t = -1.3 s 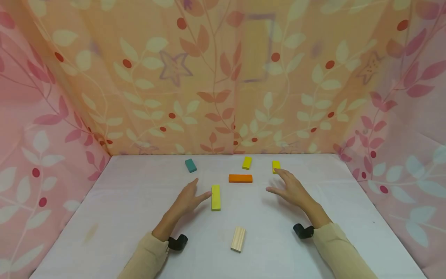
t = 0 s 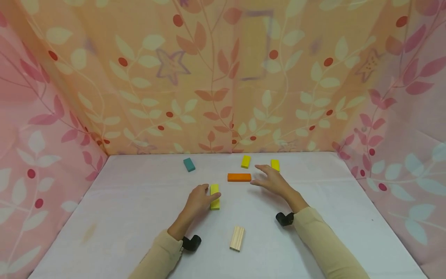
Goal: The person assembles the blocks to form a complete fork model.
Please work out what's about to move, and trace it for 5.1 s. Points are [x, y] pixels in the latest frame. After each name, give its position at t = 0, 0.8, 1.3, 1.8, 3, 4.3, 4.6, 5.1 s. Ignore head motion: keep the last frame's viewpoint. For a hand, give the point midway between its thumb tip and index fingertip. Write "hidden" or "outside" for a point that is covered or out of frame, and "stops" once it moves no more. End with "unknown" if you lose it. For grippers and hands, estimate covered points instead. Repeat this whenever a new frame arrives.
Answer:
right hand: [252, 174] [243, 175] [238, 177] stops

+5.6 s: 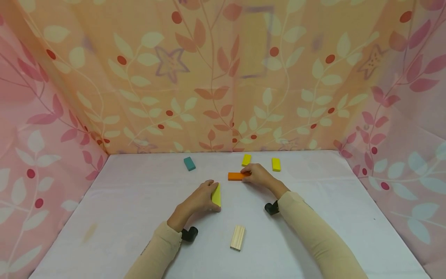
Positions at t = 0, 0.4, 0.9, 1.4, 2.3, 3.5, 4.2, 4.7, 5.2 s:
long light yellow block: [217, 195] [217, 195] [218, 194] [225, 193] [238, 191] [241, 193] stops
left hand: [219, 198] [218, 198] [220, 196] [226, 194] [240, 194] stops

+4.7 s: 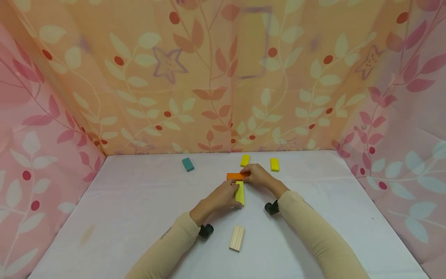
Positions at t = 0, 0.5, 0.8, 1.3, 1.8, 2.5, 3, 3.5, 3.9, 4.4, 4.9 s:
right hand: [241, 178] [241, 178] [241, 178] [241, 178] [241, 179] [241, 180] [241, 180] [241, 180] [242, 179] [246, 179] [252, 181]

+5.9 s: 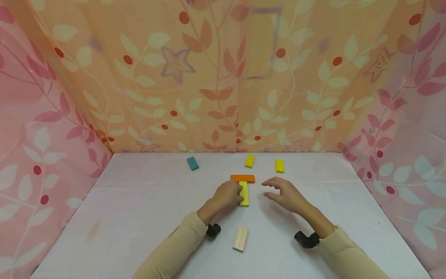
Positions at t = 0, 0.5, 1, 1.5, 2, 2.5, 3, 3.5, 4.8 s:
right hand: [263, 191] [258, 204] [250, 216] [241, 234] [238, 243] stops

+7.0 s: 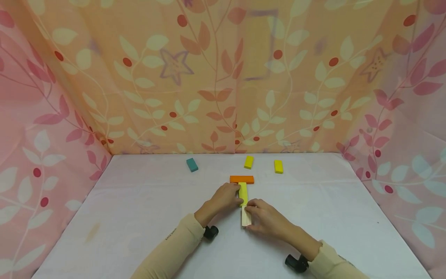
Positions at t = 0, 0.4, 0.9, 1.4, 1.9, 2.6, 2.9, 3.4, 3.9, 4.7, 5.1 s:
right hand: [245, 221] [244, 221] [244, 220] [245, 222] [245, 222] [245, 222] [244, 222] [247, 215] [256, 197] [270, 169] [276, 164]

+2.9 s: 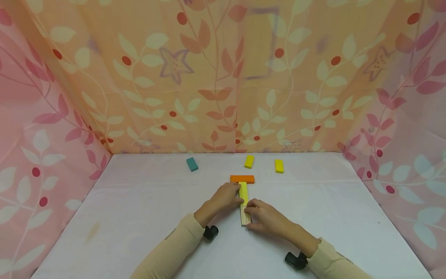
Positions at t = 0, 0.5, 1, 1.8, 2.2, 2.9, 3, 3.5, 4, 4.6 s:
right hand: [245, 222] [247, 215] [256, 197] [271, 168] [277, 163] [277, 165] stops

